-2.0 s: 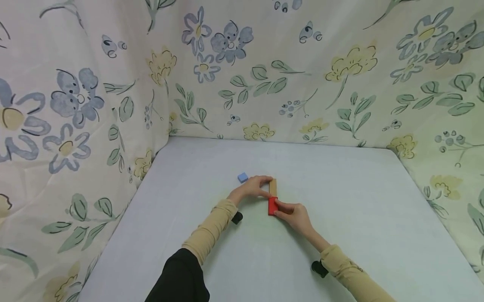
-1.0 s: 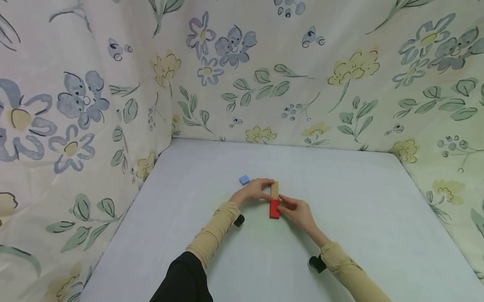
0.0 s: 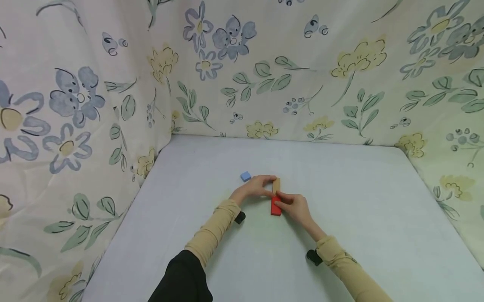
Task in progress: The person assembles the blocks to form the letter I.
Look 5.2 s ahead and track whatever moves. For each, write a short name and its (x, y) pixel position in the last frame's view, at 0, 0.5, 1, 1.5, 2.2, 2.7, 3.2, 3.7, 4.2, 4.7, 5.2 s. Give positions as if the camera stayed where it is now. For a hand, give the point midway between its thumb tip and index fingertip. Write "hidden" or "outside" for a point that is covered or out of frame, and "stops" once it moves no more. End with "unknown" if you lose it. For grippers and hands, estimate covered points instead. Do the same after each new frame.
left hand: (276, 187) (276, 187) (276, 187) (276, 187) (275, 184) (263, 175) (251, 173) (247, 176) stops

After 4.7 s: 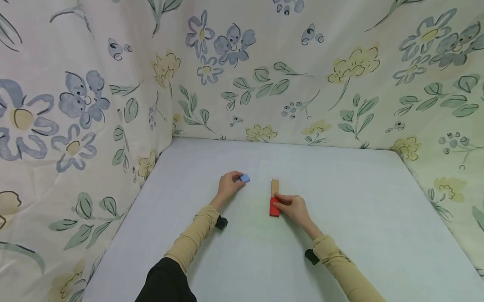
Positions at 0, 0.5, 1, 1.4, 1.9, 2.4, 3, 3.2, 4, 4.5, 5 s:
small blue block: (245, 178) (244, 178) (244, 178) (244, 178) (247, 175) (257, 172) (269, 168) (270, 168) (276, 171) stops

